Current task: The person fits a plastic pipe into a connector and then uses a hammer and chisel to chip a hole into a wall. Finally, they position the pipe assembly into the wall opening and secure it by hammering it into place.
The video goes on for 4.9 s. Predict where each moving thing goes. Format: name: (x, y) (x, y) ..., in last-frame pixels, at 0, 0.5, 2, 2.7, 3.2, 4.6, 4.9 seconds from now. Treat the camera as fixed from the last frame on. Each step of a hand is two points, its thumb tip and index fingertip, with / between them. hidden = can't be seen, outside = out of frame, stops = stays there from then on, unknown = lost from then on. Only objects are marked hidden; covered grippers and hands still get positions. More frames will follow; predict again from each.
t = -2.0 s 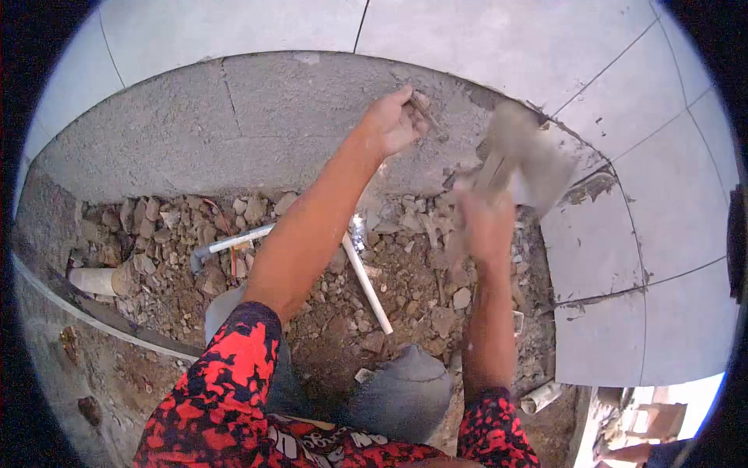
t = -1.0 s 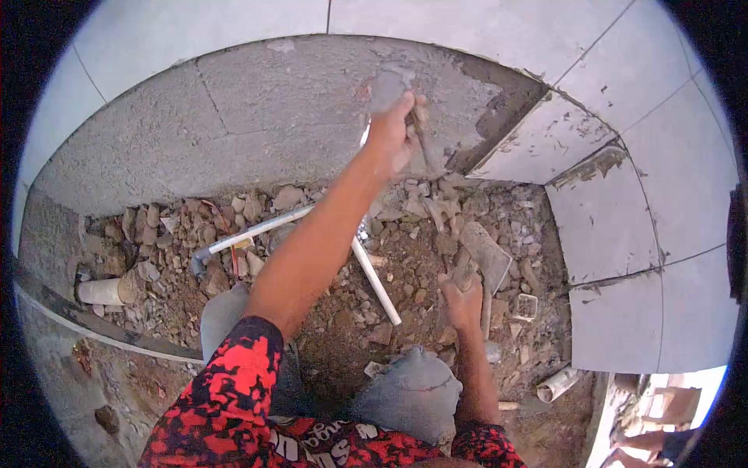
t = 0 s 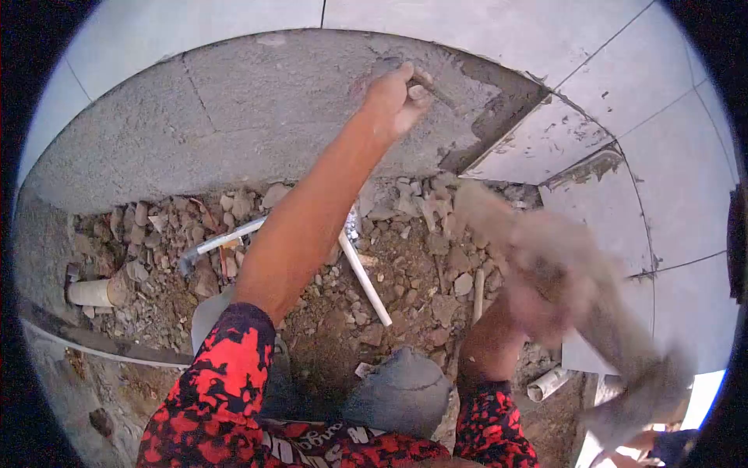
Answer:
hatchet-style hammer with wooden handle: (608, 339) (493, 249) (496, 255) (491, 259) (515, 270) (492, 265) (450, 195)
thin metal chisel: (423, 84) (413, 150) (389, 158) (386, 114) (405, 105) (412, 119) (413, 116)
left hand: (405, 69)/(421, 77) (407, 118)/(415, 128) (397, 141)/(398, 154) (410, 95)/(409, 102) (411, 76)/(415, 84) (413, 95)/(419, 104) (414, 97)/(420, 102)
right hand: (511, 223)/(508, 212) (444, 258)/(446, 259) (447, 262)/(449, 257) (431, 257)/(442, 255) (423, 217)/(428, 197) (442, 268)/(442, 262) (423, 225)/(426, 218)

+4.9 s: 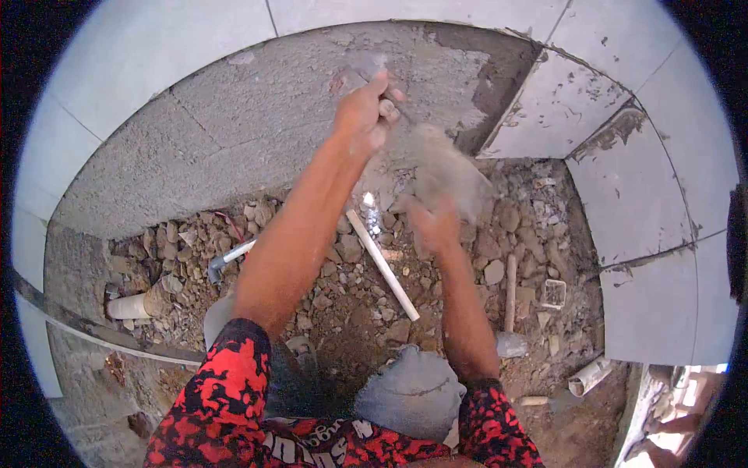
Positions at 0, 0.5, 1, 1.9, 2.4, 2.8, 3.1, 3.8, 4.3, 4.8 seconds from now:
hatchet-style hammer with wooden handle: (444, 173) (455, 217) (423, 201) (462, 269) (475, 277) (385, 180) (492, 290) (521, 239) (594, 157) (463, 91)
thin metal chisel: (388, 98) (369, 101) (370, 106) (346, 116) (348, 104) (337, 108) (360, 122) (373, 90) (397, 48) (387, 51)
left hand: (384, 78)/(392, 83) (370, 77)/(380, 84) (369, 81)/(379, 90) (345, 104)/(367, 113) (346, 77)/(360, 88) (339, 81)/(347, 93) (360, 100)/(370, 112) (372, 71)/(383, 71) (374, 27)/(394, 34) (367, 36)/(387, 40)
right hand: (418, 209)/(423, 202) (407, 225)/(409, 212) (394, 214)/(399, 200) (431, 283)/(434, 276) (412, 263)/(413, 258) (388, 214)/(390, 206) (412, 255)/(416, 248) (454, 244)/(462, 232) (506, 144)/(503, 118) (436, 145)/(445, 136)

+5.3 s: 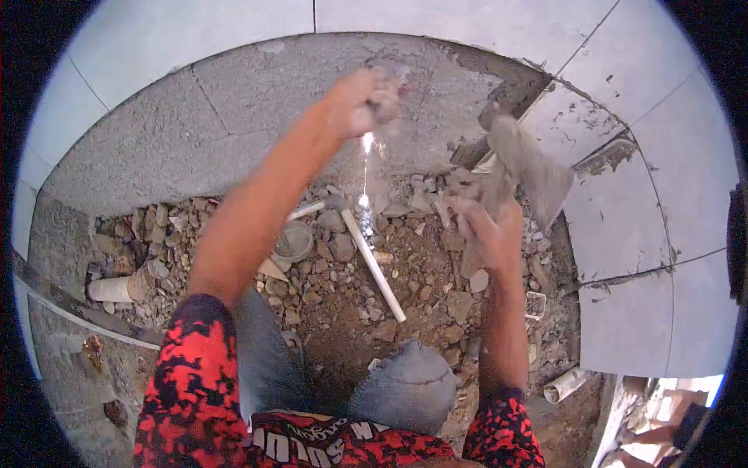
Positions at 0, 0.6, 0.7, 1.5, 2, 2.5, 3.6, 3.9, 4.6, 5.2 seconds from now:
hatchet-style hammer with wooden handle: (517, 173) (502, 267) (500, 272) (492, 250) (459, 273) (448, 189) (494, 258) (485, 254) (507, 255) (411, 218)
thin metal chisel: (376, 103) (424, 150) (420, 151) (398, 112) (391, 108) (381, 105) (392, 124) (393, 123) (394, 117) (387, 114)
left hand: (384, 68)/(384, 73) (422, 140)/(433, 149) (422, 129)/(431, 140) (398, 94)/(410, 94) (390, 81)/(408, 88) (381, 77)/(396, 83) (380, 98)/(402, 99) (380, 92)/(397, 99) (392, 99)/(403, 112) (388, 80)/(393, 87)
right hand: (470, 206)/(471, 198) (470, 293)/(474, 283) (469, 296)/(472, 288) (440, 251)/(444, 241) (403, 212)/(408, 198) (417, 215)/(425, 202) (451, 269)/(455, 260) (440, 261)/(446, 252) (439, 232)/(441, 224) (402, 201)/(408, 192)

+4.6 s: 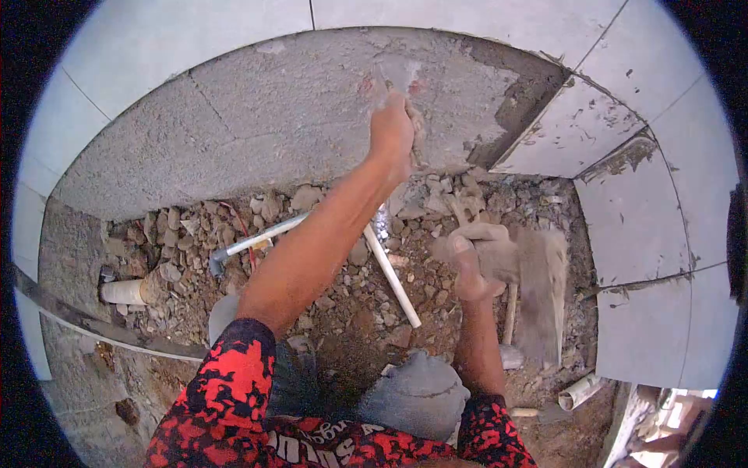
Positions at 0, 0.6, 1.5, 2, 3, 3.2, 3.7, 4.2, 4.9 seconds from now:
hatchet-style hammer with wooden handle: (526, 269) (424, 227) (456, 230) (426, 122) (426, 113) (397, 101) (398, 105) (421, 125) (399, 105)
thin metal chisel: (404, 117) (396, 114) (396, 187) (322, 177) (317, 166) (319, 171) (318, 162) (325, 166) (332, 167)
left hand: (402, 97)/(414, 111) (397, 78)/(402, 84) (402, 175)/(401, 189) (325, 164)/(341, 171) (317, 156)/(331, 168) (319, 160)/(335, 171) (316, 159)/(331, 174) (322, 159)/(337, 170) (334, 161)/(346, 174)
right hand: (453, 243)/(456, 234) (415, 208)/(421, 198) (440, 258)/(459, 242) (405, 165)/(427, 150) (388, 136)/(399, 124) (386, 136)/(399, 127) (383, 140)/(390, 134) (381, 139)/(389, 131) (387, 144)/(392, 139)

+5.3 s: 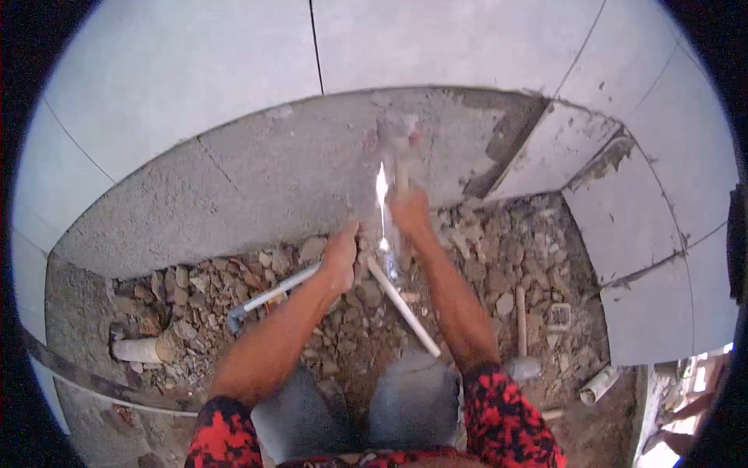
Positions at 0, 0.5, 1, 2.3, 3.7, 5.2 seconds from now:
hatchet-style hammer with wooden handle: (401, 158) (406, 154) (414, 180) (403, 159) (403, 164) (395, 147)

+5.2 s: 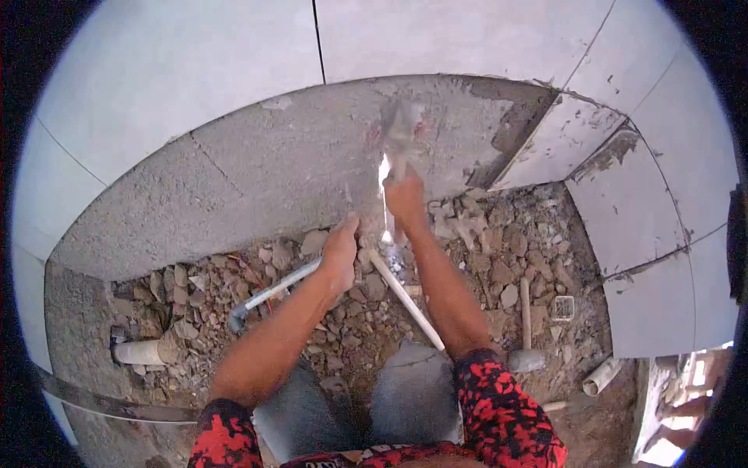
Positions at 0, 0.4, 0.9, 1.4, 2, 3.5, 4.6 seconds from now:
hatchet-style hammer with wooden handle: (400, 138) (403, 154) (413, 151) (396, 135) (405, 149) (395, 138) (396, 137)

